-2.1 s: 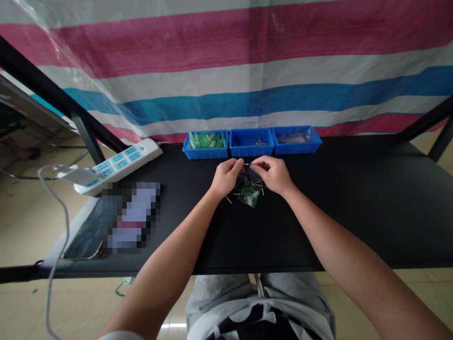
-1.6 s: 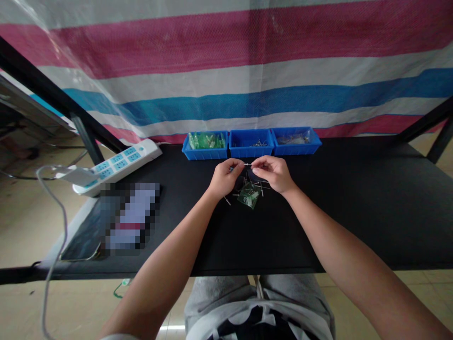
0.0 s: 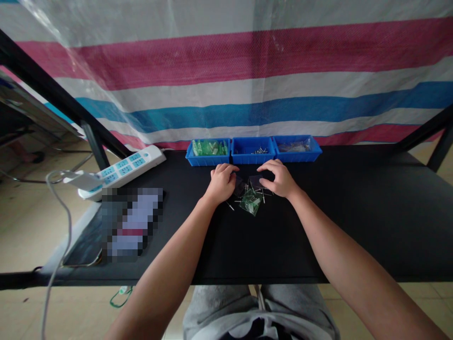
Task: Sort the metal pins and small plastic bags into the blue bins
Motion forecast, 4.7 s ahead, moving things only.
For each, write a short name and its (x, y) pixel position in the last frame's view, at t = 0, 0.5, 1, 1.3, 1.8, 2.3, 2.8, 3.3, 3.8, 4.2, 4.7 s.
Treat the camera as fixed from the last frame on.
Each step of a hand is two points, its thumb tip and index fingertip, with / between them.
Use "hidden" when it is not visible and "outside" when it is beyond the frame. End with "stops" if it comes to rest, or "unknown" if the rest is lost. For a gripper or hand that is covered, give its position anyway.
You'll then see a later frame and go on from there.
small clear plastic bag: (256, 181) (255, 182) (257, 177) (261, 174) (258, 171) (251, 175) (250, 172) (273, 154) (291, 146) hidden hidden
left hand: (232, 174)/(239, 171) (227, 175)/(233, 172) (230, 175)/(235, 174) (231, 174)/(232, 168) (248, 178)/(244, 165) (242, 176)/(247, 178) (248, 179)/(245, 166) (241, 172)/(237, 161) (238, 173)/(239, 166) (231, 177)/(234, 173) (239, 185)/(231, 176)
right hand: (260, 179)/(257, 173) (257, 182)/(259, 181) (258, 176)/(255, 169) (261, 172)/(258, 167) (259, 167)/(266, 161) (253, 177)/(255, 182) (254, 176)/(256, 163) (275, 158)/(276, 156) unknown

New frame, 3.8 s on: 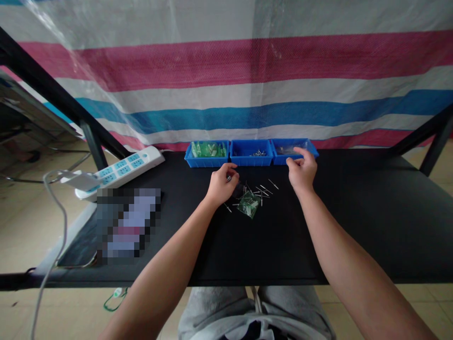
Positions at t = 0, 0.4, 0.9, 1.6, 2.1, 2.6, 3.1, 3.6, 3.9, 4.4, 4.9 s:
small clear plastic bag: (239, 190) (236, 187) (233, 184) (244, 179) (245, 179) (247, 180) (287, 149) hidden hidden hidden hidden
left hand: (236, 175)/(237, 168) (230, 179)/(233, 175) (237, 187)/(229, 178) (242, 179)/(242, 175) (241, 175)/(242, 174) (243, 175)/(244, 173) (236, 174)/(237, 169) (229, 175)/(235, 170) (228, 179)/(237, 173) (234, 186)/(235, 181) (236, 181)/(229, 181)

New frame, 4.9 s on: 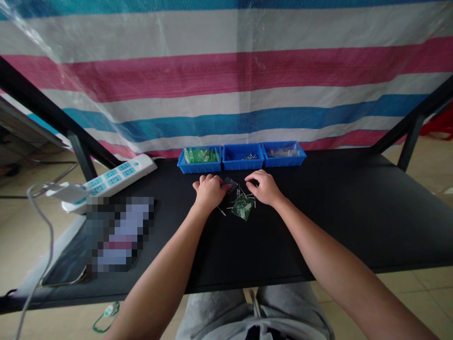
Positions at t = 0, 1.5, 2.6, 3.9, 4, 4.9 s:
small clear plastic bag: (230, 186) (241, 179) (281, 152) hidden hidden hidden
small green plastic bag: (241, 208) (241, 208) (241, 208) (234, 185) (233, 185) (244, 184)
pile of metal pins: (246, 197) (246, 197) (246, 197) (244, 190) (244, 191) (243, 186)
left hand: (229, 185)/(223, 186) (237, 179)/(237, 177) (230, 195)/(226, 176) (238, 198)/(232, 176) (237, 205)/(234, 178) (242, 184)/(238, 174)
right hand: (248, 182)/(244, 184) (246, 184)/(244, 172) (264, 170)/(263, 166) (255, 192)/(259, 189) (255, 194)/(261, 192) (252, 178)/(252, 182)

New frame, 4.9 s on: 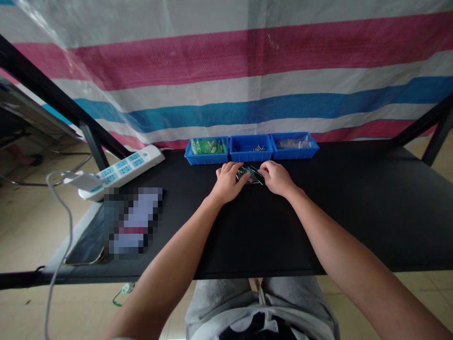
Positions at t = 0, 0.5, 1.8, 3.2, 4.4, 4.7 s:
small green plastic bag: (251, 176) (248, 176) (247, 176) (247, 176) (249, 168) (254, 163)
left hand: (249, 175)/(245, 166) (244, 169)/(242, 178) (242, 169)/(241, 164) (232, 172)/(236, 169) (237, 168)/(234, 161) (239, 167)/(237, 162)
right hand: (259, 170)/(259, 174) (252, 173)/(254, 176) (267, 164)/(262, 162) (260, 177)/(261, 180) (258, 164)/(254, 165) (262, 158)/(259, 165)

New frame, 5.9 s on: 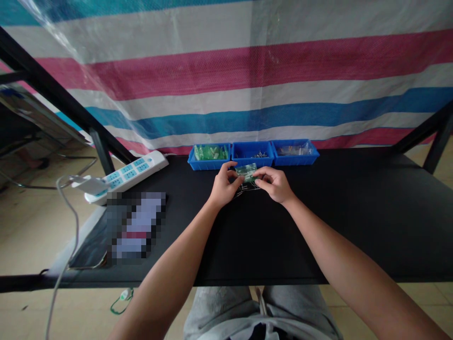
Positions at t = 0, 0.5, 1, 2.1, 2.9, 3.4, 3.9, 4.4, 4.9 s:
small green plastic bag: (247, 173) (209, 148) (208, 151) hidden hidden hidden hidden hidden hidden
metal pin: hidden hidden hidden hidden hidden hidden hidden (249, 178) (258, 161)
left hand: (243, 177)/(238, 165) (220, 165)/(210, 151) (210, 166)/(197, 156) (247, 199)/(243, 173) (239, 190)/(236, 191) (245, 177)/(243, 181) (244, 178)/(246, 182) (244, 177)/(244, 183) (240, 173)/(240, 171)
right hand: (255, 182)/(252, 178) (257, 181)/(253, 173) (257, 183)/(251, 175) (257, 182)/(259, 180) (264, 185)/(264, 188) (256, 181)/(255, 182) (254, 178)/(254, 183) (252, 182)/(251, 178) (263, 169)/(262, 165)

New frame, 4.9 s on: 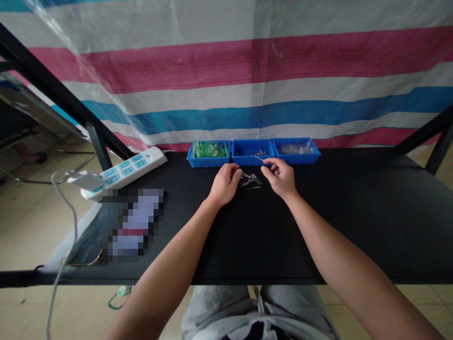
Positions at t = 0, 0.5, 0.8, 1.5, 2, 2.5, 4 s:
left hand: (240, 171)/(240, 169) (233, 174)/(237, 172) (240, 183)/(239, 182) (242, 181)/(242, 183) (245, 176)/(243, 185) (244, 177)/(244, 181) (242, 184)/(243, 183)
right hand: (263, 167)/(262, 163) (262, 168)/(263, 155) (261, 173)/(259, 173) (249, 181)/(252, 186) (251, 177)/(253, 181) (251, 184)/(249, 180) (259, 176)/(256, 175)

